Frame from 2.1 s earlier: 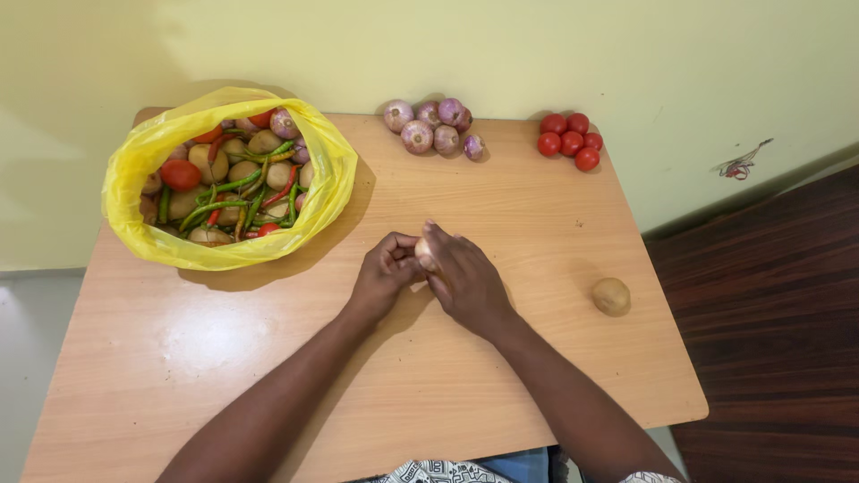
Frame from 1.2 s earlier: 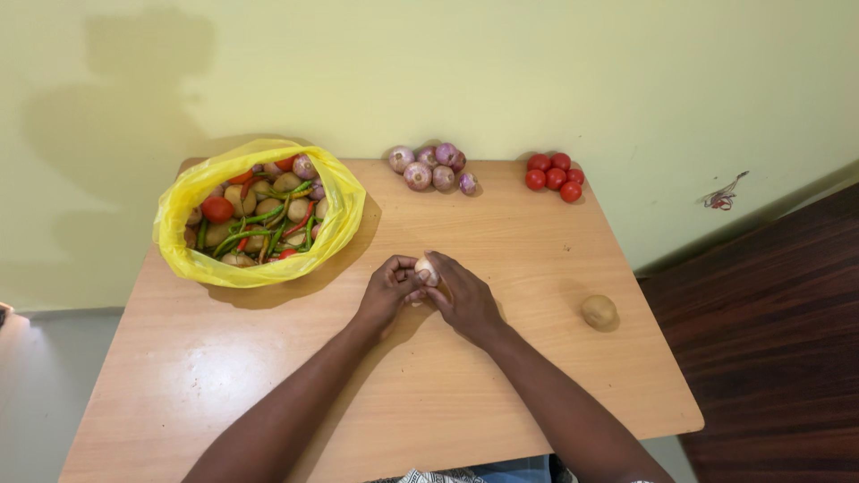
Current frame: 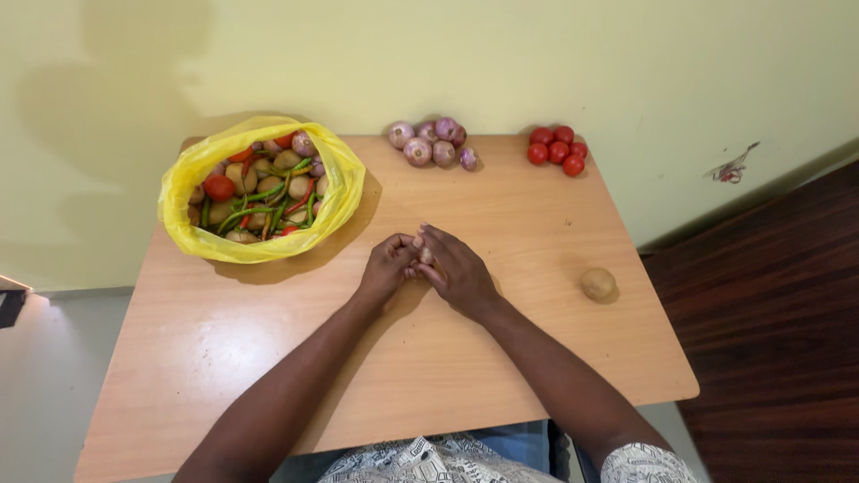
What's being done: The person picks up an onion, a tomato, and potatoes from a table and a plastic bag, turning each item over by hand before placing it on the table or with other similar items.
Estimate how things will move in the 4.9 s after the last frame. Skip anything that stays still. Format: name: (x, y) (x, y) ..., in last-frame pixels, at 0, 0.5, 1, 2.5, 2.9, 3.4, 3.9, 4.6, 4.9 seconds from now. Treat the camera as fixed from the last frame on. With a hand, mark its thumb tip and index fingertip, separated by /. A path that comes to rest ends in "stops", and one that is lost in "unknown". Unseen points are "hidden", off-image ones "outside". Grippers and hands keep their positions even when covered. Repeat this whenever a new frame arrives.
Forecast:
left hand: (415, 242)/(422, 249) (419, 243)/(422, 239) (428, 257)/(422, 237) (422, 253)/(427, 248) (425, 259)/(418, 239) (429, 266)/(421, 243) (414, 250)/(416, 242) (421, 259)/(423, 244) (407, 243)/(419, 235)

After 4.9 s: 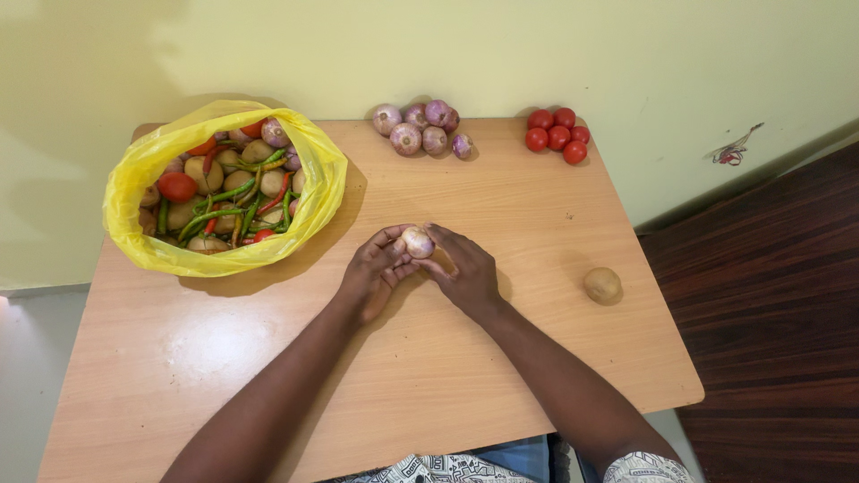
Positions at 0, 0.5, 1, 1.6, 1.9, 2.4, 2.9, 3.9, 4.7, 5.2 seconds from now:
left hand: (400, 241)/(413, 230) (418, 263)/(415, 234) (415, 255)/(416, 239) (402, 238)/(410, 229) (420, 267)/(407, 232) stops
right hand: (419, 262)/(427, 225) (425, 272)/(423, 221) (418, 274)/(420, 222) (417, 258)/(421, 229) (417, 271)/(421, 215) (420, 274)/(419, 223) (420, 270)/(420, 223) (421, 273)/(424, 220) (423, 260)/(415, 233) (421, 274)/(407, 235)

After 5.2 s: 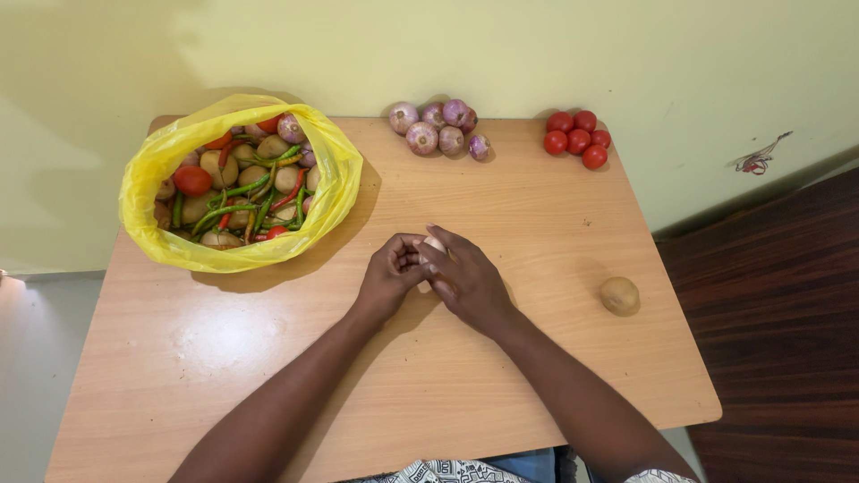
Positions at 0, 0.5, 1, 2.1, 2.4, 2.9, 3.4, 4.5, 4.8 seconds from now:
right hand: (433, 280)/(421, 242) (430, 276)/(427, 242) (432, 268)/(435, 233) (435, 272)/(433, 241) (447, 259)/(443, 248) (447, 257)/(447, 253) (466, 247)/(470, 241) (435, 277)/(433, 233) (432, 278)/(437, 228)

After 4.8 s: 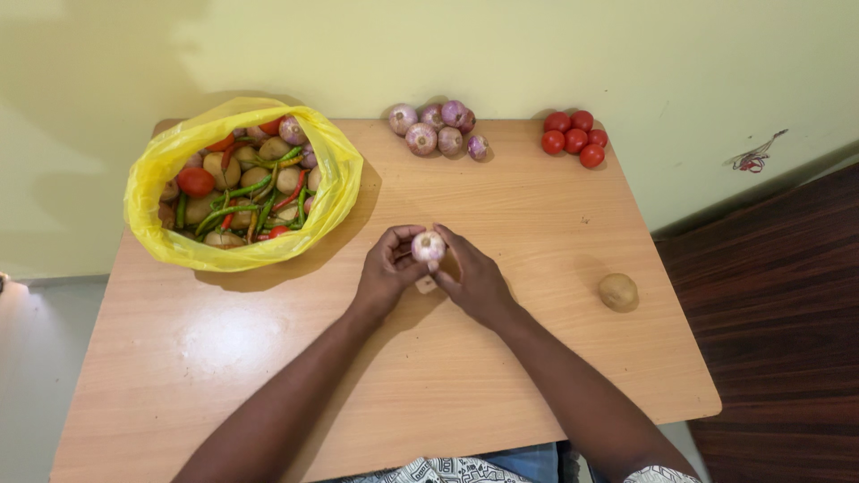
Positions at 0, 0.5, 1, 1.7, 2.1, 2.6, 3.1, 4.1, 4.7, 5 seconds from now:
pale purple onion: (428, 247) (425, 248) (427, 248) (374, 219) (369, 217) (389, 224) (434, 257) (433, 261) (427, 254) (423, 246)
left hand: (433, 265)/(422, 232) (431, 262)/(429, 240) (437, 268)/(423, 243) (376, 226)/(362, 210) (373, 222)/(359, 210) (393, 231)/(376, 215) (434, 265)/(431, 242) (434, 269)/(437, 253) (436, 274)/(428, 239) (427, 263)/(421, 234)
right hand: (433, 276)/(438, 226) (437, 268)/(428, 237) (431, 268)/(429, 229) (456, 247)/(452, 225) (464, 246)/(456, 228) (458, 251)/(450, 231) (432, 273)/(434, 232) (432, 272)/(427, 239) (434, 284)/(428, 241) (434, 266)/(436, 232)

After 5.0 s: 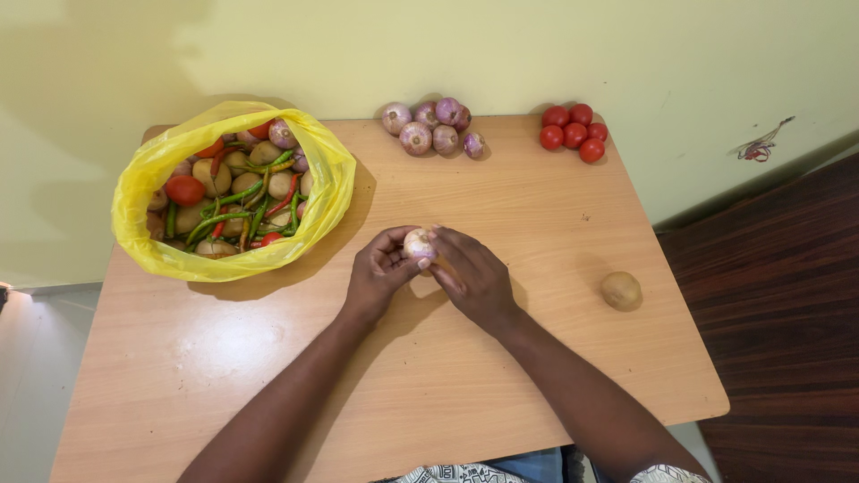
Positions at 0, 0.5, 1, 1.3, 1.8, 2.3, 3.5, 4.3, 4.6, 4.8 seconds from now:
pale purple onion: (419, 246) (422, 248) (426, 251) (432, 262) (423, 254) (424, 247) (424, 259) (461, 177) (437, 156) (438, 156)
left hand: (423, 263)/(417, 233) (429, 268)/(419, 238) (429, 267)/(424, 236) (429, 274)/(433, 244) (416, 252)/(431, 244) (425, 263)/(415, 236) (427, 259)/(430, 248) (419, 250)/(414, 238) (401, 237)/(396, 227) (396, 235)/(391, 226)
right hand: (430, 265)/(431, 231) (436, 269)/(431, 232) (425, 268)/(432, 230) (427, 282)/(427, 233) (425, 274)/(427, 246) (429, 277)/(436, 226) (427, 281)/(423, 242) (450, 192)/(462, 159) (429, 173)/(439, 137) (427, 170)/(442, 136)

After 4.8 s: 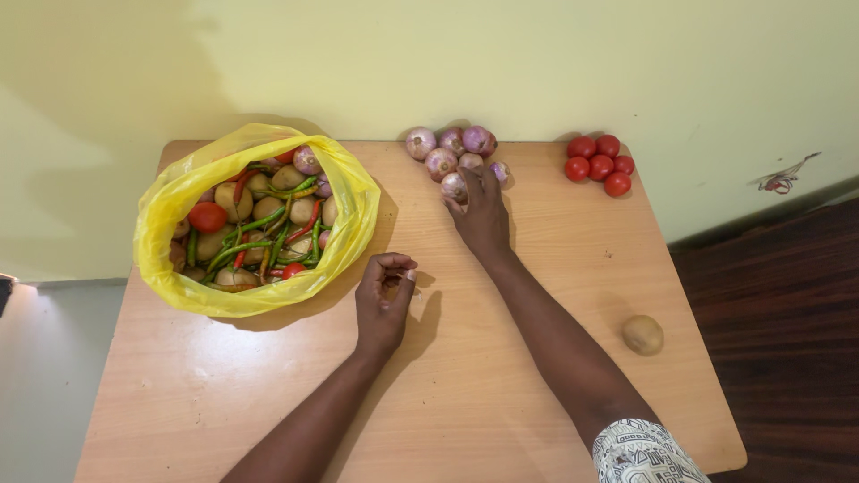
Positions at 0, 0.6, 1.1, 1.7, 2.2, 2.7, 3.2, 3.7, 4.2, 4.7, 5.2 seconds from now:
red tomato: (207, 217) (207, 217) (207, 217) (207, 217) (207, 217) (207, 217) (207, 217) (195, 211) (297, 230) (461, 314) (455, 327)
round brown potato: (643, 335) (643, 335) (643, 335) (643, 335) (630, 338) (619, 334) (632, 345) stops
left hand: (411, 273)/(407, 262) (414, 275)/(410, 266) (416, 278)/(412, 269) (413, 275)/(407, 268) (410, 276)/(405, 266) (422, 282)/(418, 272) (429, 292)/(424, 280) (431, 289)/(424, 269) (440, 287)/(435, 281) (445, 309)/(459, 306) (451, 341)/(446, 316)
right hand: (444, 201)/(462, 168) (487, 183)/(498, 157) (480, 179)/(500, 153) (533, 244)/(536, 232) (614, 334)/(623, 321) (600, 329)/(616, 308) (442, 286)/(441, 277) (204, 228)/(195, 190) (295, 259)/(291, 212) (449, 338)/(465, 304) (450, 354)/(461, 306)

